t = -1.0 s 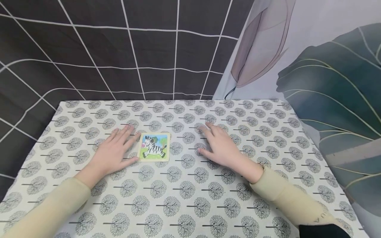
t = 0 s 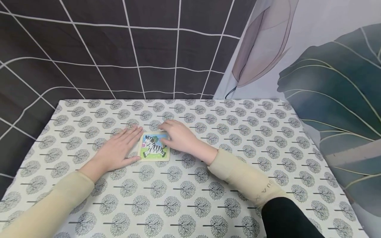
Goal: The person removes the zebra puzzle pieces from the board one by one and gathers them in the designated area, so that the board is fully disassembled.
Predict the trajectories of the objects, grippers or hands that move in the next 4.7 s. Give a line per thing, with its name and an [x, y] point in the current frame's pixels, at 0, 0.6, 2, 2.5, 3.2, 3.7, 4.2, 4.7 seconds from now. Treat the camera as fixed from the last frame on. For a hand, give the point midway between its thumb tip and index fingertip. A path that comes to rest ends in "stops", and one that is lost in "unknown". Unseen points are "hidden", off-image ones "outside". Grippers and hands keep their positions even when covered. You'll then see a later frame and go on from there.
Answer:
puzzle piece with zebra ear and blue sky: [147, 138] [147, 138] [146, 137] [165, 131] [186, 134] [186, 135] hidden hidden
right hand: [160, 133] [150, 136] [148, 134] [168, 128] [190, 132] [189, 129] [171, 130] [155, 135]

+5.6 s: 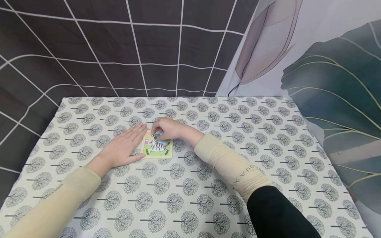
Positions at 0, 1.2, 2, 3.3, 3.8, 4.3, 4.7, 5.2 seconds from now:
puzzle piece with zebra mane and sky: [158, 134] [159, 134] [158, 134] [156, 135] [167, 129] [195, 130] [204, 133] [204, 133]
right hand: [156, 137] [158, 136] [158, 136] [157, 134] [169, 128] [198, 127] [206, 130] [206, 131]

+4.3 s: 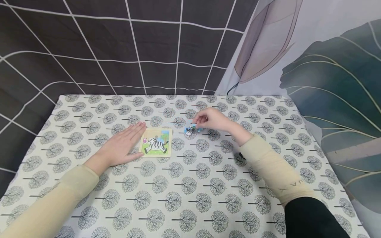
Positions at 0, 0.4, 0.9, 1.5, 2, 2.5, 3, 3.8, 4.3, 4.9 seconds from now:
puzzle piece with zebra mane and sky: [194, 128] [202, 131] stops
right hand: [197, 126] [205, 129] [205, 130] [192, 126] [172, 132] [162, 134] [162, 136] [162, 136] [164, 136] [163, 132]

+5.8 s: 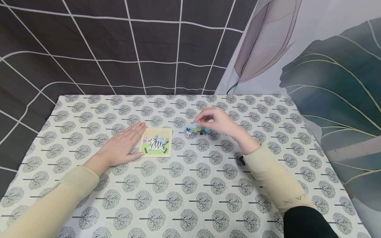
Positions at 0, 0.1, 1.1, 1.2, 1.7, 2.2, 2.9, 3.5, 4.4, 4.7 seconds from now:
puzzle piece with sky and green bush: [196, 128] [204, 128] [221, 131] stops
right hand: [198, 124] [206, 124] [223, 128] [223, 128] [222, 128] [204, 128] [160, 135] [150, 140] stops

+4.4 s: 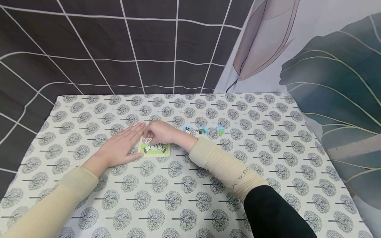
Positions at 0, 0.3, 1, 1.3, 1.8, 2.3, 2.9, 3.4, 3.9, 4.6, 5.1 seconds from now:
puzzle piece with pink zebra muzzle: [146, 140] [146, 140] [145, 140] [144, 141] [144, 141] [147, 139] [180, 139] [187, 143] stops
right hand: [148, 141] [148, 141] [147, 139] [145, 141] [145, 142] [149, 140] [185, 141] [191, 146] [190, 144] [170, 138] [157, 137]

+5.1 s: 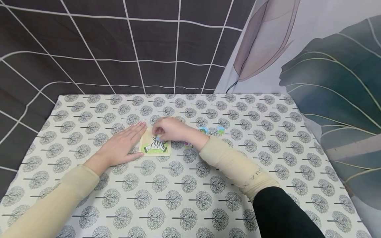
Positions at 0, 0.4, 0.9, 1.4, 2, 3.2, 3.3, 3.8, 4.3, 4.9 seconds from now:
puzzle piece with striped zebra body: [156, 141] [156, 141] [156, 141] [156, 140] [164, 138] [205, 144] [205, 144] [204, 144] [204, 144] hidden
right hand: [158, 137] [157, 139] [157, 139] [157, 137] [168, 133] [207, 139] [207, 140] [202, 134] [184, 133] [166, 137]

